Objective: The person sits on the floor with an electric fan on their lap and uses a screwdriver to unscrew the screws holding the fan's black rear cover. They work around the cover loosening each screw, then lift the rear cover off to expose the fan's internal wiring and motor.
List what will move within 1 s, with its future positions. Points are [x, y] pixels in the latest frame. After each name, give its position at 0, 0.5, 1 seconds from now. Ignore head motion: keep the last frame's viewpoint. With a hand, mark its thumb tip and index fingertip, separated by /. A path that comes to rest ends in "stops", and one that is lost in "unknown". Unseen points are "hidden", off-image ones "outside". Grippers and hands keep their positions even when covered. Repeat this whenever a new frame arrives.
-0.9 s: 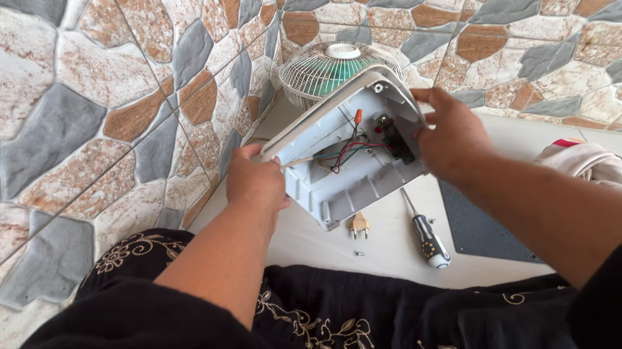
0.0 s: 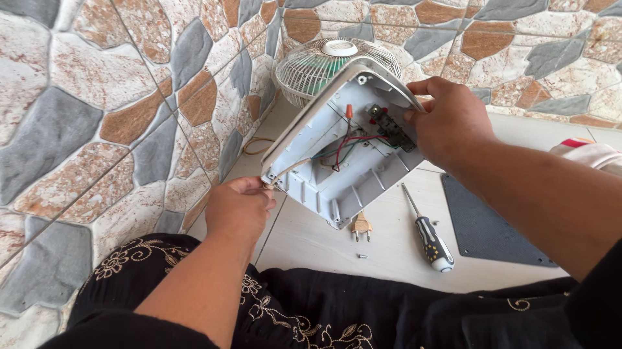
left hand: [270, 195]/[270, 186] [263, 185]/[264, 174] [264, 184]/[261, 176]

